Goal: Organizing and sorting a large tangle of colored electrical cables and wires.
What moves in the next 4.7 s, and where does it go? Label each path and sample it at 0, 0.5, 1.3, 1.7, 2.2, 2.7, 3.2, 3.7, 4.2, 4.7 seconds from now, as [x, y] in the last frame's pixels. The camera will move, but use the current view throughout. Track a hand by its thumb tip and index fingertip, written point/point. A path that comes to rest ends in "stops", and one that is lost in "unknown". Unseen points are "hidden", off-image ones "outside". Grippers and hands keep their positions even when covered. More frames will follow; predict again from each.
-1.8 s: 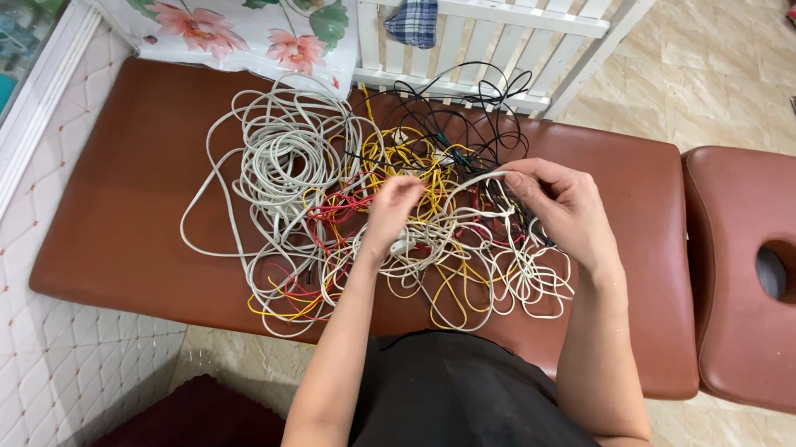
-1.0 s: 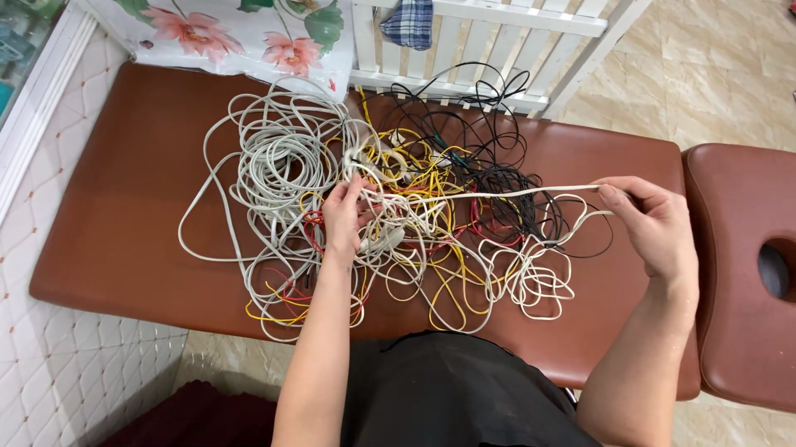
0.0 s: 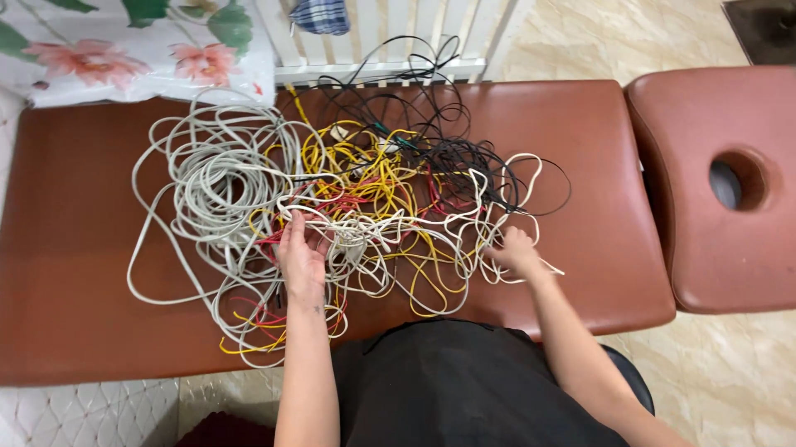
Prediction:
long cream cable with bulb socket: [398, 233] [406, 221] [423, 243] [396, 244] [373, 239] [376, 231] [381, 223] [381, 224] [382, 219] [397, 228]
thin black cable: [445, 143] [445, 143] [445, 143] [414, 131] [384, 132] stops
left hand: [293, 215]/[305, 219] [294, 216]/[306, 222] [326, 220]/[332, 221] [326, 226]/[336, 223] [306, 217]/[319, 214] [321, 199]/[335, 203] [347, 212]/[349, 201] [361, 203]/[368, 182] [378, 225]/[382, 207] [360, 205]/[363, 191]
right hand: [485, 249]/[508, 237] [573, 227]/[563, 236] [587, 202]/[611, 192] [436, 177]/[450, 142] [409, 169]/[417, 140] [408, 218]/[406, 214] [446, 194]/[445, 193] [428, 189]/[417, 183] [421, 124]/[398, 112] [454, 110]/[432, 116]

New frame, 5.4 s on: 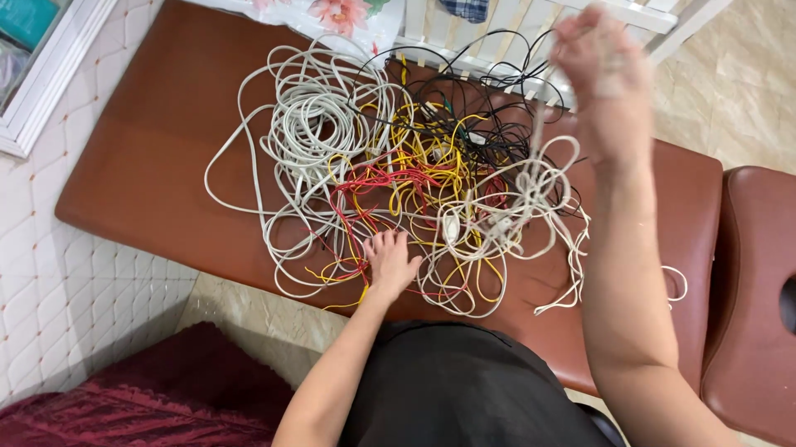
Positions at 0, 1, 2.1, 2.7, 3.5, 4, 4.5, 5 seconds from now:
long cream cable with bulb socket: [504, 214] [465, 206] [448, 216] [445, 208] [436, 220] [461, 219] [481, 229] [469, 233]
left hand: [422, 259]/[406, 233] [412, 207]/[411, 223] [406, 223]/[421, 229] [390, 210]/[380, 206] [390, 249]/[384, 220] [390, 201]/[396, 194] [466, 217]/[456, 220] [454, 208]/[447, 212]
right hand: [571, 46]/[576, 24] [511, 207]/[497, 221] [496, 204]/[480, 205] [507, 204]/[499, 203] [482, 199]/[482, 199] [541, 189]/[536, 202] [538, 221]/[536, 227] [489, 237]/[489, 239]

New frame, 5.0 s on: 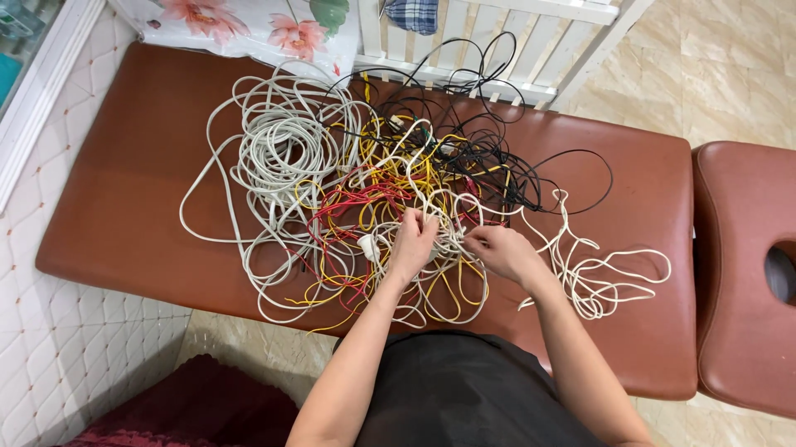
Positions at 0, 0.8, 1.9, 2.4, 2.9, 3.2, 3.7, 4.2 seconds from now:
long cream cable with bulb socket: [448, 238] [442, 241] [440, 252] [438, 238] [433, 232] [435, 229] [437, 232] [441, 219]
left hand: [430, 216]/[425, 220] [425, 230]/[415, 230] [426, 264]/[416, 257] [427, 227]/[423, 229] [434, 217]/[422, 204] [446, 236]/[433, 219] [446, 248]/[428, 228] [326, 217]/[343, 213]
right hand: [466, 241]/[468, 242] [557, 211]/[541, 213] [544, 222]/[529, 204] [508, 212]/[498, 194] [451, 229]/[463, 220] [454, 221]/[463, 219] [460, 215]/[468, 217] [516, 207]/[520, 206]

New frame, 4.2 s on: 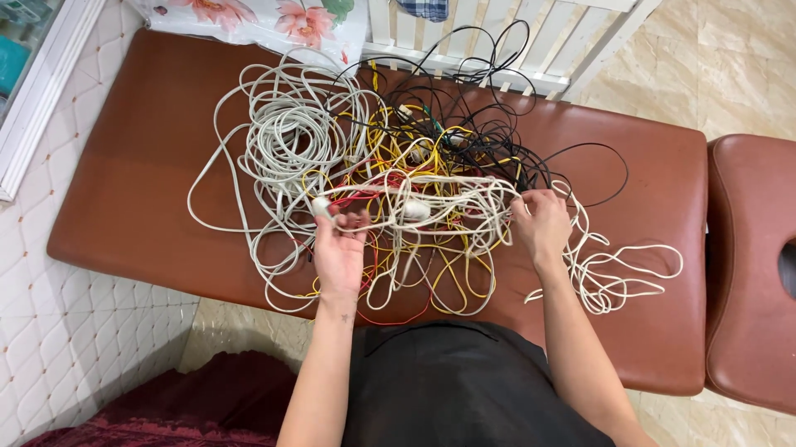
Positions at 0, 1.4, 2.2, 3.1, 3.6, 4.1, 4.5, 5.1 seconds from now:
long cream cable with bulb socket: [442, 214] [438, 226] [432, 227] [447, 235] [469, 229] [473, 236] [463, 234] [458, 233]
left hand: [326, 212]/[343, 208] [427, 204]/[436, 205] [371, 197]/[386, 197] [442, 180]/[456, 167] [415, 237]/[422, 234] [424, 228]/[437, 226] [435, 236]/[438, 229] [443, 239]/[430, 224]
right hand: [518, 201]/[521, 201] [424, 246]/[446, 188] [440, 236]/[453, 217] [443, 217]/[436, 190] [696, 182]/[663, 193] [605, 215]/[607, 201] [462, 249]/[462, 228] [451, 242]/[457, 239]

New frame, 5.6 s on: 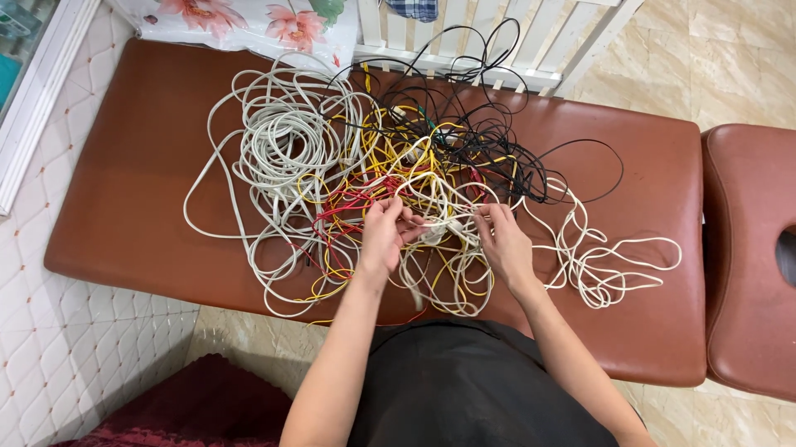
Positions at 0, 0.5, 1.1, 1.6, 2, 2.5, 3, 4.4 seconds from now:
short white cord with plug and switch: [423, 225] [417, 203] [411, 193] [382, 184] [362, 185] [296, 185] [251, 81] [548, 171]
left hand: [396, 197]/[399, 203] [393, 175]/[401, 184] [442, 215]/[448, 216] [339, 172]/[350, 167] [371, 185]/[383, 185] [263, 166]/[289, 172] [225, 100]/[239, 88] [428, 217]/[430, 216]
right hand: [474, 219]/[478, 217] [454, 206]/[461, 205] [458, 203]/[457, 209] [493, 199]/[485, 205] [476, 193]/[470, 199] [509, 200]/[498, 211] [488, 201]/[482, 199] [484, 210]/[476, 219]

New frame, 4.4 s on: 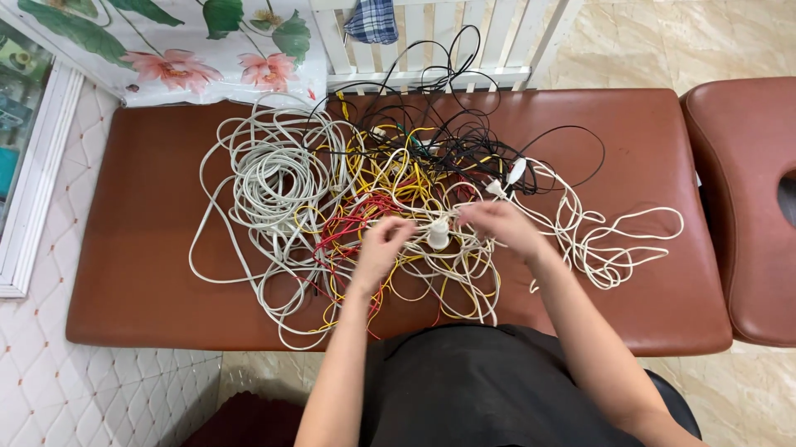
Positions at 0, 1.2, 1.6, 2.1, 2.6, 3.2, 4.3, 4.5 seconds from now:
long cream cable with bulb socket: [448, 242] [461, 206] [475, 208] [438, 211] [442, 220] [450, 223] [412, 225] [412, 221]
left hand: [412, 228]/[414, 227] [358, 162]/[360, 147] [470, 236]/[470, 208] [315, 224]/[322, 225] [297, 236]/[292, 235] [422, 267]/[417, 244] [338, 193]/[353, 197] [332, 184]/[345, 187]
right hand: [465, 212]/[459, 222] [605, 130]/[581, 118] [592, 66]/[564, 51] [648, 38]/[637, 25] [623, 68]/[609, 54] [511, 117]/[488, 108] [424, 210]/[407, 194] [438, 191]/[423, 166]

